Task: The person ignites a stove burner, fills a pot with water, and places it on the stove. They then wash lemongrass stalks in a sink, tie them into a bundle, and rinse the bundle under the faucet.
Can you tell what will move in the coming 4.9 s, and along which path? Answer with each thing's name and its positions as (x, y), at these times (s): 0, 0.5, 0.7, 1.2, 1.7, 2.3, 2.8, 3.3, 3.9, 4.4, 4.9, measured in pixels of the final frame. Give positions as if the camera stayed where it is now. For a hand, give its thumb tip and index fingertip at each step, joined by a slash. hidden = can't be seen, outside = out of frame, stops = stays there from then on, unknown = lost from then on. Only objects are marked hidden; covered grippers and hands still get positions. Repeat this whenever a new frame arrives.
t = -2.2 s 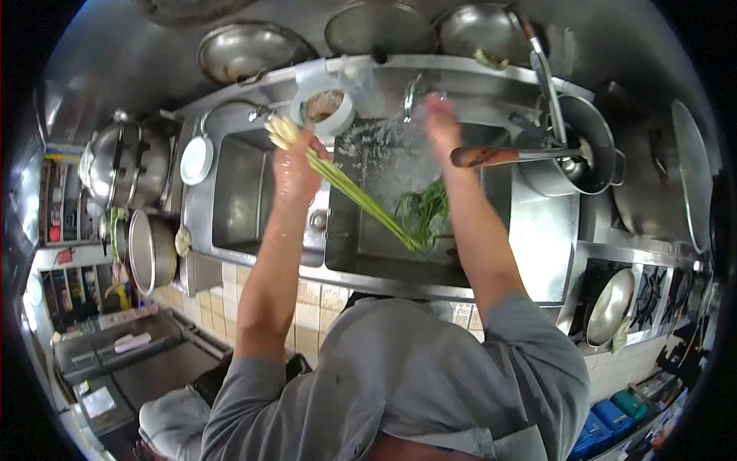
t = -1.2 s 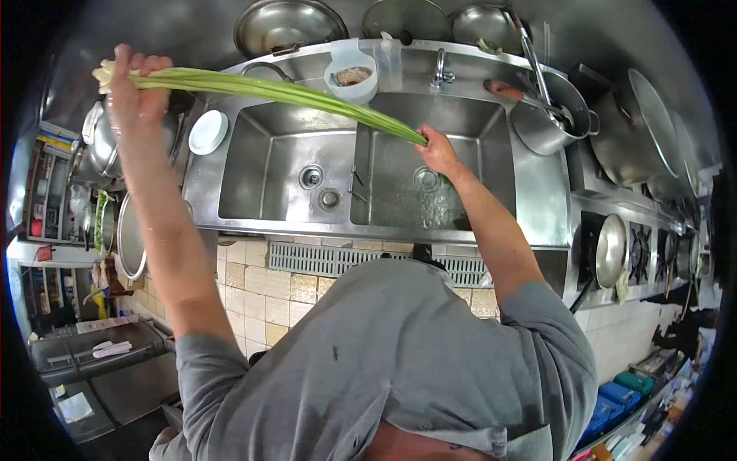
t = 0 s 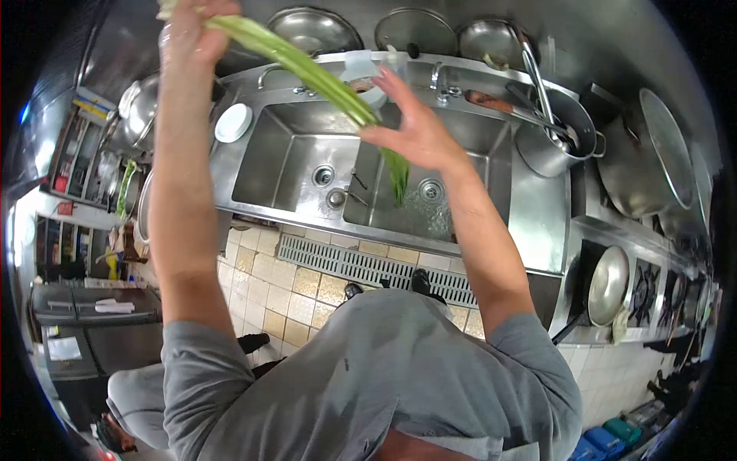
bunch of lemongrass stalks: (328, 88) (276, 86) (283, 87) (290, 96) (275, 94) (289, 62) (293, 92) (295, 74) (288, 79) (280, 74) (275, 99)
left hand: outside (169, 0)/(142, 10) (151, 39)/(142, 30) (217, 192)/(199, 164) (230, 139)/(223, 134) (232, 79)/(240, 85) (235, 69)/(245, 70) (257, 75)/(254, 65) (260, 109)/(267, 88) (291, 109)/(296, 79) (239, 65)/(245, 63)
right hand: (366, 130)/(384, 67) (294, 106)/(311, 98) (302, 106)/(320, 96) (300, 119)/(320, 107) (278, 103)/(295, 86) (286, 73)/(303, 65) (279, 117)/(301, 94) (310, 109)/(312, 83) (319, 91)/(320, 69) (291, 80)/(293, 65) (282, 124)/(294, 95)

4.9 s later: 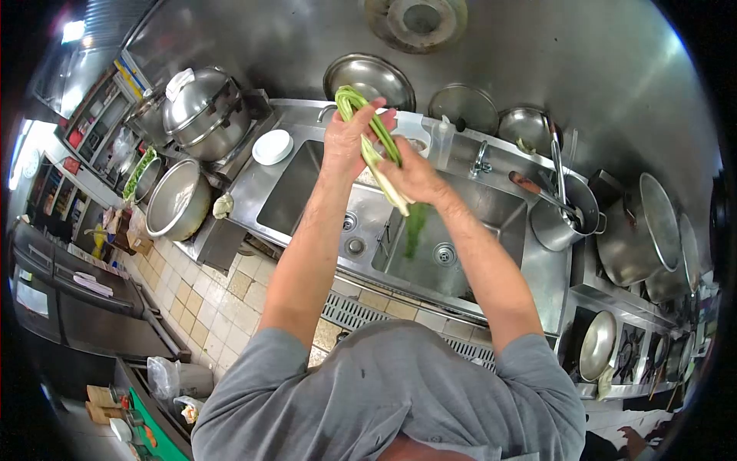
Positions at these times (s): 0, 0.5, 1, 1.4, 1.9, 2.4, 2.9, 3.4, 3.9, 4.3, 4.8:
bunch of lemongrass stalks: (380, 141) (387, 164) (401, 189) (411, 173) (399, 189) (400, 181) (420, 182) (420, 211) (407, 210) (370, 190) (425, 231)
left hand: (369, 99)/(369, 99) (352, 120)/(309, 98) (380, 189)/(378, 177) (377, 200)/(366, 190) (386, 221)/(375, 223) (392, 158)/(401, 157) (422, 183)/(409, 161) (396, 203)/(397, 197) (367, 214)/(366, 206) (357, 201)/(351, 196) (409, 245)/(403, 243)
right hand: (375, 164)/(386, 142) (399, 182)/(399, 165) (414, 212)/(403, 183) (432, 181)/(436, 172) (430, 195)/(438, 186) (392, 168)/(403, 164) (420, 208)/(425, 173) (430, 220)/(424, 204) (463, 220)/(458, 202) (414, 237)/(424, 234) (439, 163)/(437, 159)

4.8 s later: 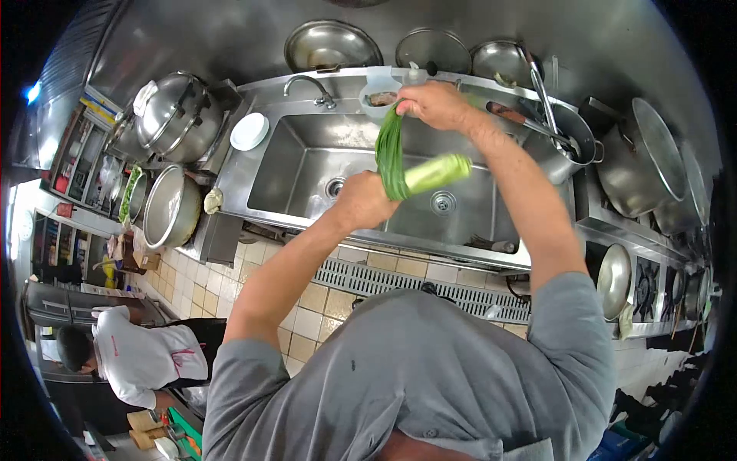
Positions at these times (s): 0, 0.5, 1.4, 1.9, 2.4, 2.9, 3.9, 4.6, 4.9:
bunch of lemongrass stalks: (403, 179) (369, 177) (385, 207) (371, 201) (395, 197) (424, 194) (413, 192) (430, 181) (434, 189)
left hand: (389, 197)/(383, 195) (383, 191)/(383, 167) (380, 226)/(378, 212) (373, 213)/(386, 198) (389, 213)/(402, 184) (424, 222)/(439, 191) (412, 198)/(416, 203) (410, 183)/(413, 190) (415, 187)/(412, 182)
right hand: (404, 105)/(402, 102) (395, 184)/(404, 189) (387, 190)/(378, 194) (388, 191)/(387, 199) (412, 216)/(412, 208) (434, 211)/(431, 198) (427, 218)/(430, 187) (425, 202)/(436, 180) (432, 172)/(429, 166)

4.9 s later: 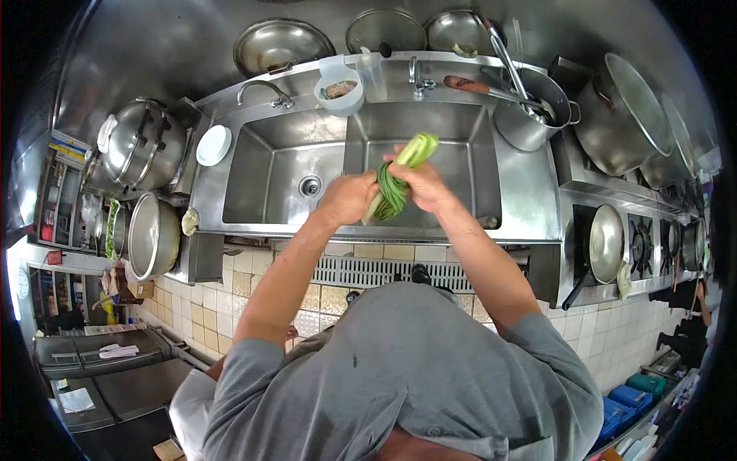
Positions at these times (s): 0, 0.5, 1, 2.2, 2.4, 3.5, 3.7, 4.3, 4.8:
bunch of lemongrass stalks: (397, 179) (387, 192) (385, 185) (340, 176) (359, 195) (355, 182) (354, 186) (383, 186) (378, 188)
left hand: (377, 180)/(374, 175) (364, 184)/(349, 183) (341, 184)/(318, 172) (337, 190)/(359, 182) (350, 225)/(356, 205) (339, 186)/(357, 183) (329, 178)/(364, 183) (372, 208)/(367, 189) (382, 209)/(386, 193)
right hand: (392, 162)/(389, 155) (376, 179)/(374, 169) (377, 186)/(359, 172) (354, 169)/(346, 160) (365, 166)/(360, 156) (382, 170)/(376, 173) (388, 161)/(387, 156) (380, 178)/(372, 177) (386, 179)/(377, 182)

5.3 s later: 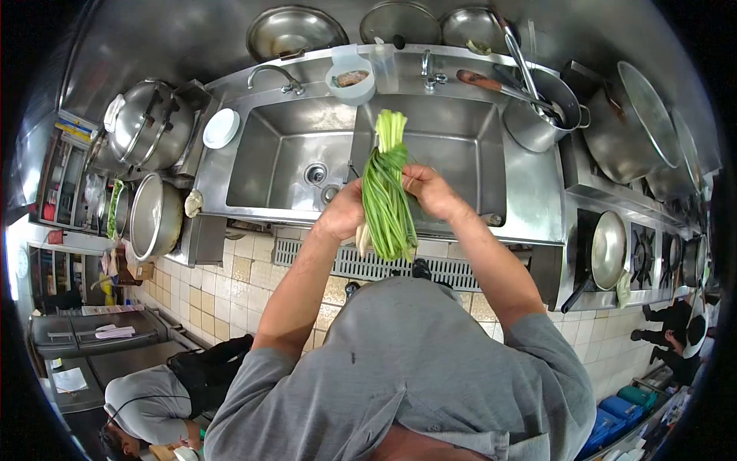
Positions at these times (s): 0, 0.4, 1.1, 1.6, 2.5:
bunch of lemongrass stalks: (388, 184) (399, 173) (394, 191) (375, 187) (391, 179)
left hand: (392, 204)/(399, 183) (395, 175)/(392, 172) (388, 191)/(380, 187) (372, 168)/(382, 184) (398, 172)/(399, 178)
right hand: (398, 173)/(388, 177) (394, 187)/(383, 183) (379, 199)/(372, 203) (386, 206)/(382, 213) (388, 199)/(383, 200)

